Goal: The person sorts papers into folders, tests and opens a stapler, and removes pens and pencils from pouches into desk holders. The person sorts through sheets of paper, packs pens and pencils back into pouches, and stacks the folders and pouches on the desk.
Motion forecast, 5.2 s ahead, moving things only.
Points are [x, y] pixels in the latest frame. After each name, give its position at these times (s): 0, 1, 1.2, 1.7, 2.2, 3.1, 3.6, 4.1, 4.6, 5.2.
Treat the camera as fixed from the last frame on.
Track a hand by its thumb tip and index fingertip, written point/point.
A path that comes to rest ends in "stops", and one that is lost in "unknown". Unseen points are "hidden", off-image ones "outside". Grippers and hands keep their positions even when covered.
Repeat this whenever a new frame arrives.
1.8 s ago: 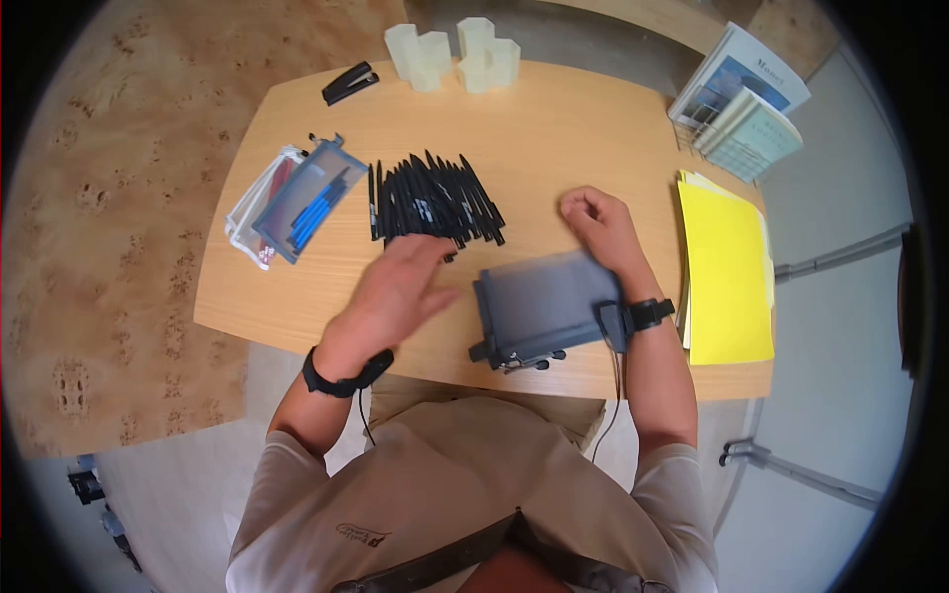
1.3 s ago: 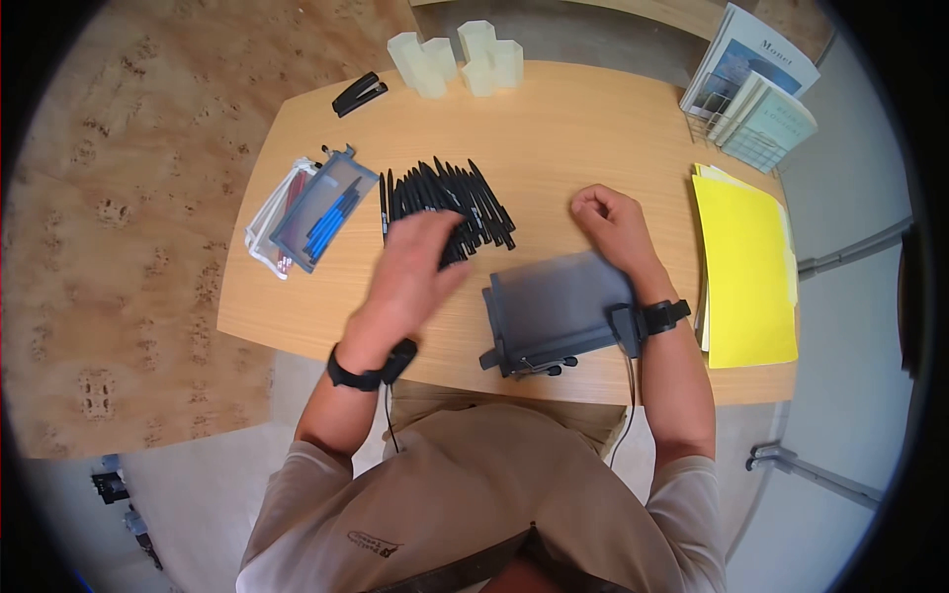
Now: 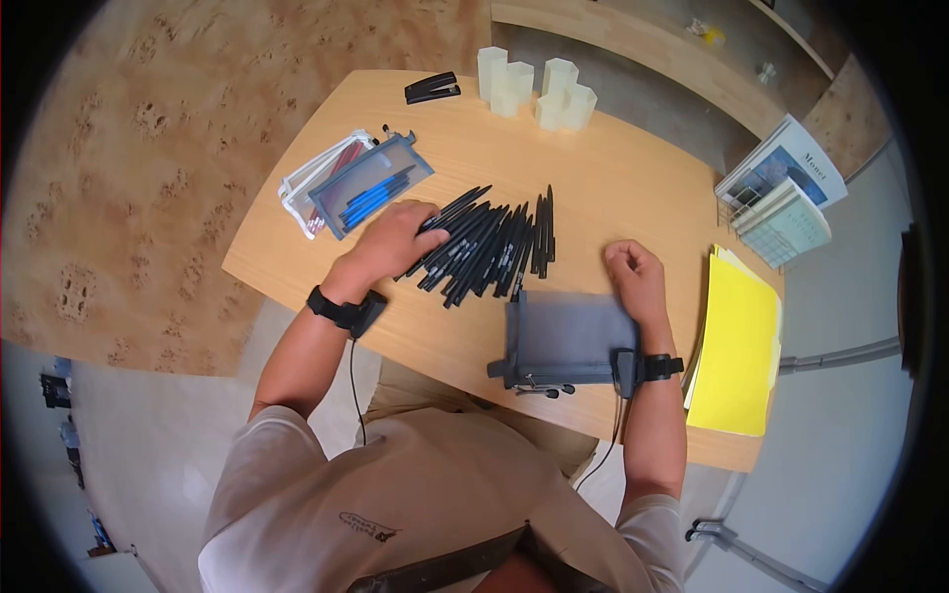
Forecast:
small bunch of black pens: [449, 212] [429, 209] [428, 208] [422, 200] [406, 192] stops
left hand: [440, 236]/[433, 211] [408, 217]/[398, 218] [408, 211]/[395, 212] [413, 220]/[399, 211] [438, 237]/[433, 217] [445, 239]/[436, 227] [442, 238]/[432, 226] [439, 237]/[427, 226] [453, 243]/[443, 232] [469, 251]/[456, 230]

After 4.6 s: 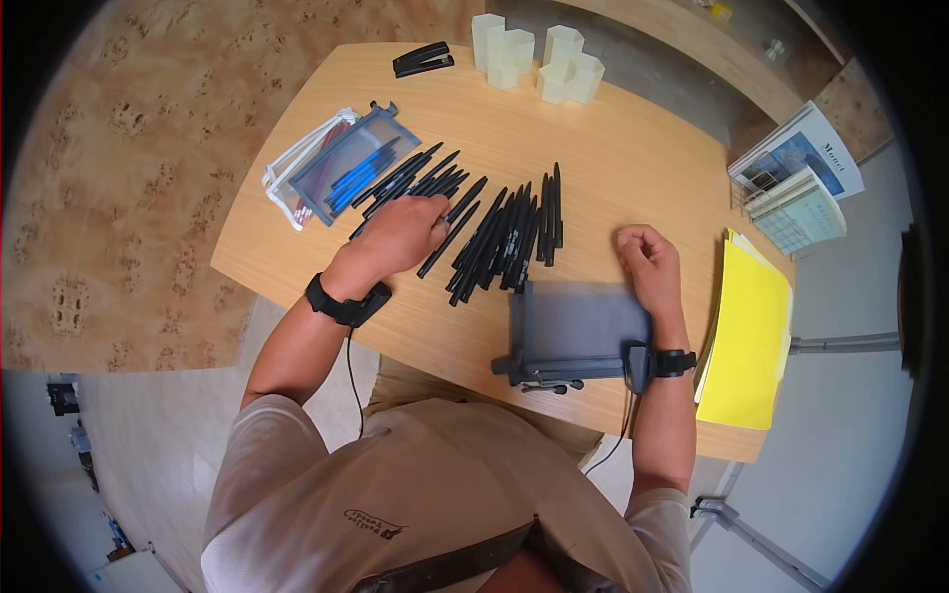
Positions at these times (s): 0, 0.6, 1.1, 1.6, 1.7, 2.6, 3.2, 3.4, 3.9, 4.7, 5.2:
grey mesh zipper pouch: [580, 326] [580, 326] [580, 326] [580, 326] [580, 326] [580, 326] [580, 326] [580, 326] [553, 241] [564, 149] [597, 297]
large bunch of black pens: [440, 190] [438, 188] [442, 192] [442, 193] [442, 192] [432, 197] [421, 201] stops
left hand: [451, 230]/[440, 217] [469, 239]/[454, 216] [452, 238]/[447, 224] [449, 236]/[440, 227] [448, 236]/[441, 227] [434, 242]/[415, 237] [502, 278]/[493, 257] [544, 304]/[542, 279] [486, 218]/[484, 223] [537, 239]/[539, 223] [561, 295]/[574, 257]

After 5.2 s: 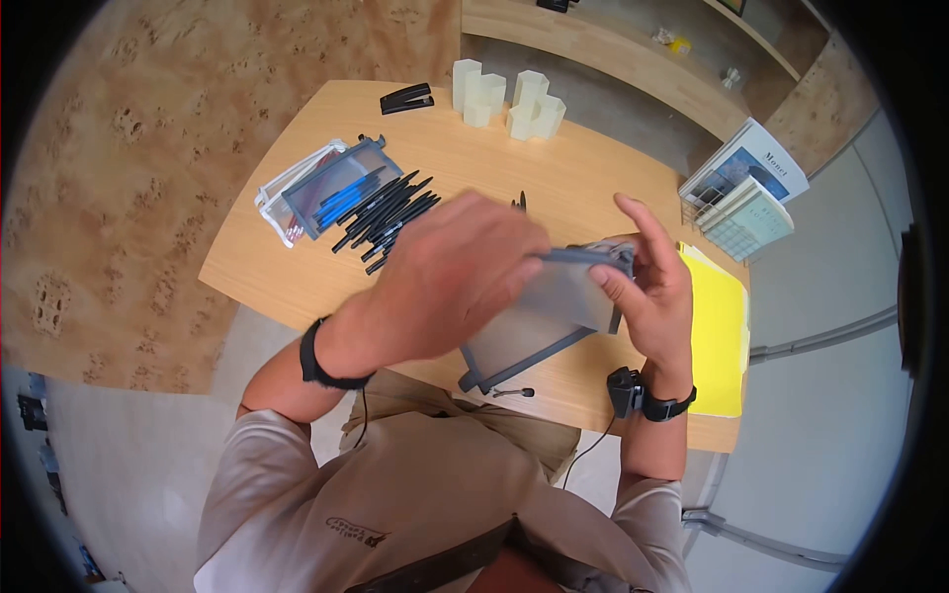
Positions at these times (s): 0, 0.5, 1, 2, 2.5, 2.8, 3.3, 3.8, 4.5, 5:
grey mesh zipper pouch: [560, 282] [518, 333] [544, 309] [528, 305] [506, 330] [501, 329] [499, 325] [499, 325] [497, 313] [497, 306]
large bunch of black pens: [396, 219] [396, 219] [396, 219] [396, 219] [405, 217] [409, 218] [413, 220] [375, 166] [379, 191] [493, 208]
left hand: [532, 262]/[539, 235] [542, 279]/[540, 269] [496, 280]/[500, 259] [521, 310]/[529, 291] [435, 234]/[434, 203] [400, 246]/[395, 215] [392, 231]/[390, 220] [387, 192]/[393, 181] [407, 203]/[404, 202] [536, 260]/[535, 242]
right hand: [591, 274]/[614, 199] [565, 292]/[564, 238] [605, 266]/[603, 246] [577, 278]/[569, 265] [577, 314]/[572, 304] [574, 309]/[566, 299] [573, 307]/[567, 297] [579, 308]/[572, 300] [576, 306]/[568, 296] [560, 299]/[556, 293]

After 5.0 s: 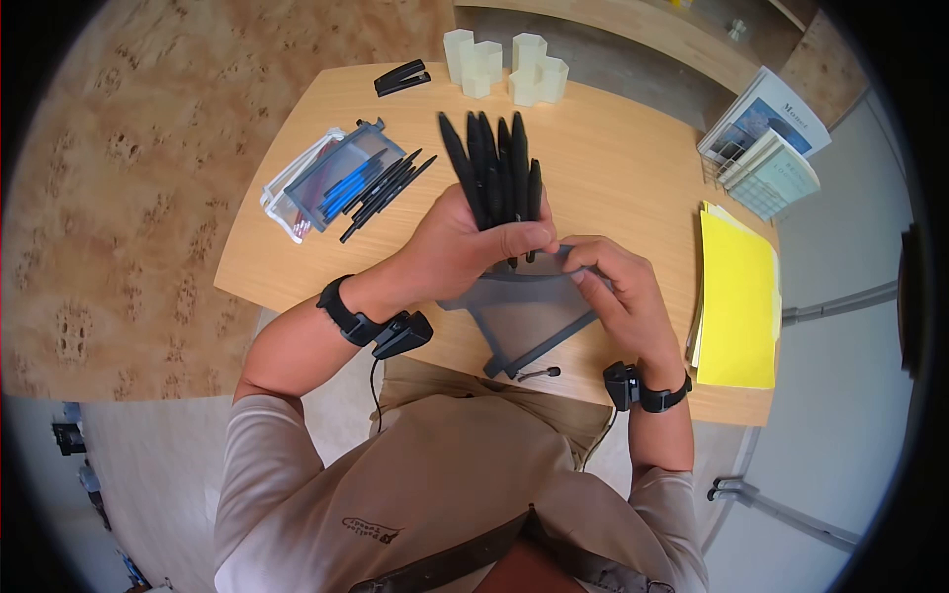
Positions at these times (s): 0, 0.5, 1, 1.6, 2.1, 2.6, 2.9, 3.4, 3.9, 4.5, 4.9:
grey mesh zipper pouch: [512, 285] [512, 284] [529, 269] [514, 268] [506, 268] [504, 270] [502, 269] [502, 269] [497, 269] [501, 286] [519, 271]
large bunch of black pens: [495, 181] [535, 244] [531, 271] [527, 291] [514, 290] [513, 293] [513, 291] [511, 290] [509, 282] hidden hidden
small bunch of black pens: [385, 190] [385, 190] [385, 190] [397, 175] [406, 181] [391, 151] [338, 129] [364, 172] [403, 161] [520, 265] [522, 278]
left hand: [544, 236]/[542, 216] [526, 282]/[526, 271] [518, 284]/[521, 265] [397, 194]/[379, 178] [402, 200]/[392, 185] [397, 170]/[387, 164] [362, 119]/[358, 130] [389, 163]/[380, 166] [438, 169]/[435, 170] [495, 286]/[490, 278] [490, 282]/[494, 269]

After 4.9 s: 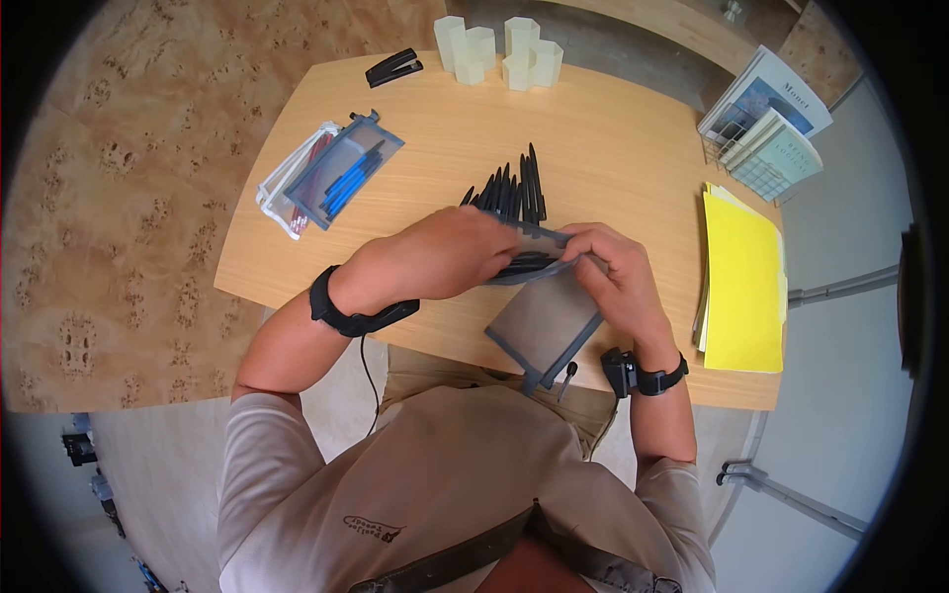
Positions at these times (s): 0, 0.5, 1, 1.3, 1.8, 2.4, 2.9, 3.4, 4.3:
grey mesh zipper pouch: [519, 258] [515, 248] [498, 254] [514, 258] [523, 255] [489, 225] [417, 194] [360, 170] [359, 171]
grey mesh zipper pouch: [546, 323] [546, 323] [546, 323] [546, 323] [546, 323] [546, 323] [546, 323] [575, 319] [590, 290]
left hand: [490, 271]/[494, 257] [446, 244]/[442, 228] [454, 244]/[458, 228] [456, 249]/[460, 230] [449, 254]/[453, 238] [403, 224]/[400, 215] [345, 183]/[350, 179] [319, 182]/[305, 165] [505, 282]/[513, 269]
right hand: [581, 261]/[570, 254] [587, 242]/[582, 226] [490, 273]/[474, 210] [474, 249]/[467, 234] [472, 246]/[463, 228] [586, 215]/[590, 215] [582, 194]/[583, 184] [619, 277]/[634, 256] [660, 253]/[648, 249]

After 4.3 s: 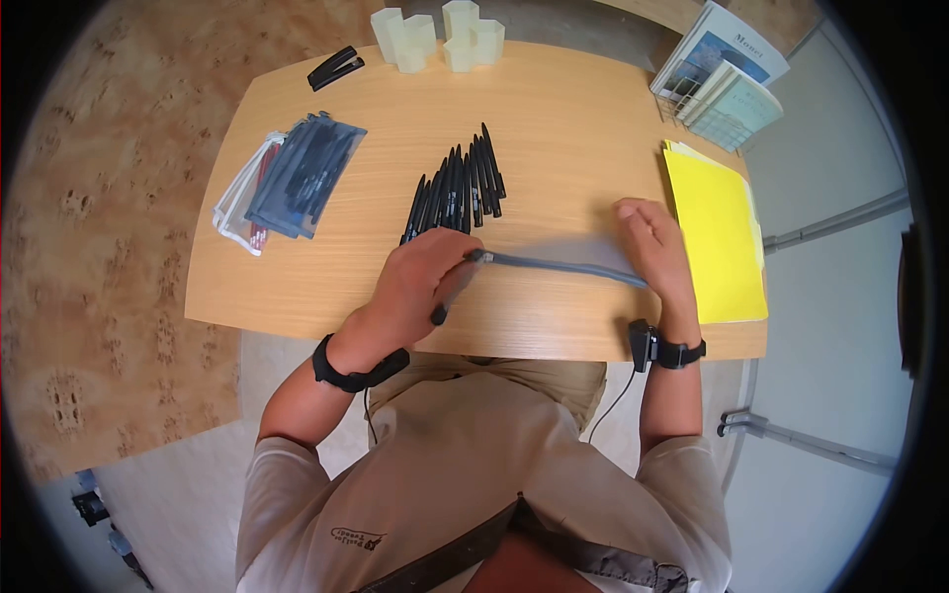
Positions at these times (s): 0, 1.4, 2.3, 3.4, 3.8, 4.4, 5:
grey mesh zipper pouch: [560, 261] [507, 265] [508, 300] [549, 316] [551, 322] [548, 327] [513, 274]
pile of black pens: [457, 191] [457, 191] [457, 191] [470, 187] [475, 185] [449, 188] [431, 172]
left hand: [471, 266]/[477, 251] [412, 239]/[403, 230] [426, 229]/[418, 226] [482, 209]/[443, 157] [506, 197]/[496, 151] [418, 239]/[406, 170] [399, 196]/[395, 165]
right hand: [628, 215]/[615, 213] [622, 231]/[619, 218] [581, 316]/[574, 288] [621, 304]/[611, 294] [618, 306]/[608, 297] [610, 308]/[598, 296] [606, 278]/[596, 268]

